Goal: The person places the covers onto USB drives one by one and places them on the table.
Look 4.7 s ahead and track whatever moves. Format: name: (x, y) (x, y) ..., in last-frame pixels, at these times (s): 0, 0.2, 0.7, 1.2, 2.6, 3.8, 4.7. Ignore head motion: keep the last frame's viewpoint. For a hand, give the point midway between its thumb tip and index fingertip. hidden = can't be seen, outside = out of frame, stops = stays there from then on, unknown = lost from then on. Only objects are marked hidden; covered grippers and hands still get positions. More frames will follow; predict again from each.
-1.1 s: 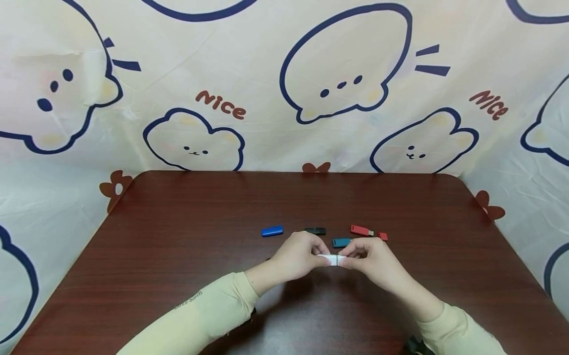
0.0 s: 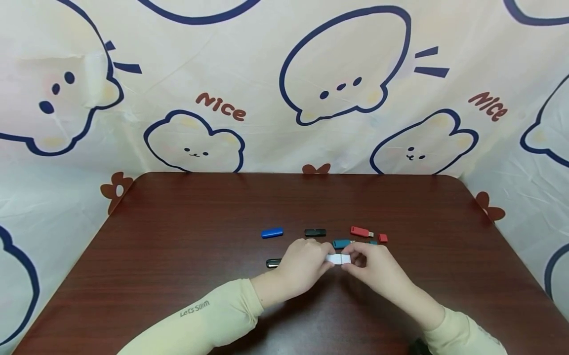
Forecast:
white USB drive: (333, 259) (333, 261) (334, 262) (333, 269) (328, 271) stops
white USB cap: (346, 259) (345, 261) (345, 263) (342, 269) stops
teal USB cap: (373, 243) (373, 243) hidden hidden (373, 245) (384, 256) (378, 246)
left hand: (328, 261) (328, 262) (328, 263) (325, 269) (315, 264) (337, 242) (338, 247)
right hand: (337, 264) (337, 265) (346, 262) (360, 256) (367, 246) (376, 261) (370, 249)

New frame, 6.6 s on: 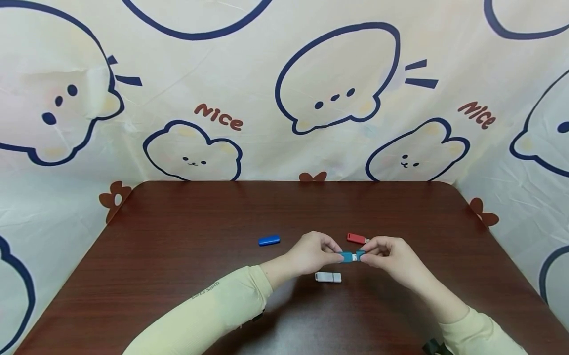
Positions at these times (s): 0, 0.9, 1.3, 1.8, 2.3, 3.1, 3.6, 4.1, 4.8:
teal USB cap: (360, 255) (355, 257) (355, 259) (355, 260) (353, 258) (356, 259) (350, 253) (348, 253) (344, 255)
right hand: (355, 255) (349, 256) (349, 259) (349, 260) (348, 257) (350, 257) (370, 256) (374, 259) (373, 260)

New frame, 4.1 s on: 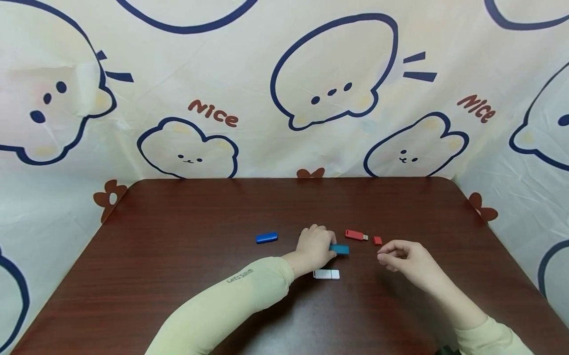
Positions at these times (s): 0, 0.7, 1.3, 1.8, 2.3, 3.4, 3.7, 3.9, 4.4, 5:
red USB cap: (377, 241) (377, 241) (377, 241) hidden hidden hidden (387, 247) (392, 247) (395, 249) (393, 238)
left hand: (329, 251) (325, 253) (316, 253) (308, 256) (310, 254) (328, 234) (344, 234) (348, 233) stops
right hand: (372, 257) (371, 257) (375, 243) (370, 241) (372, 244) (375, 248) (381, 250) (385, 252) (387, 254) (380, 242)

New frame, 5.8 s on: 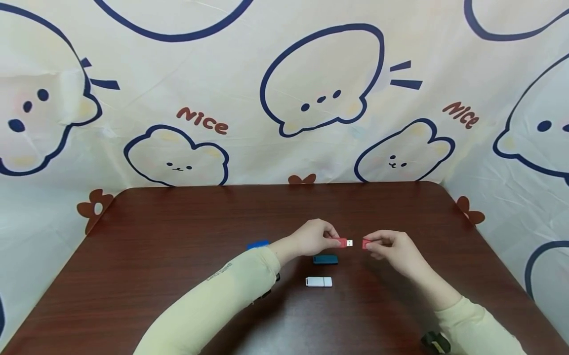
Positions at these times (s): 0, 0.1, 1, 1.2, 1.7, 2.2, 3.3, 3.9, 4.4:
red USB cap: (366, 244) (365, 243) (358, 246) (358, 247) (355, 249) (352, 251) stops
left hand: (334, 244) (334, 246) (339, 249) (340, 250) (338, 252) (336, 254) (330, 251) stops
right hand: (359, 243) (358, 243) (352, 245) (351, 246) (349, 247) (345, 250) (340, 251) stops

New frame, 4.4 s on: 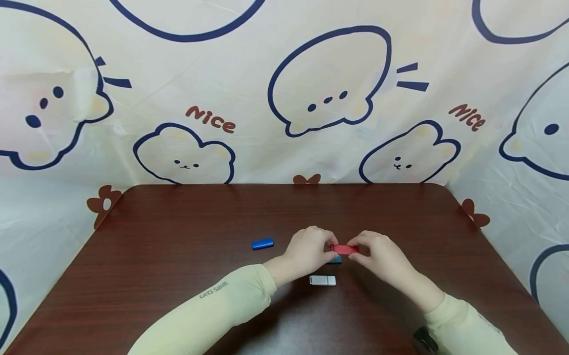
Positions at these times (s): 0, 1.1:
left hand: (331, 250) (293, 241)

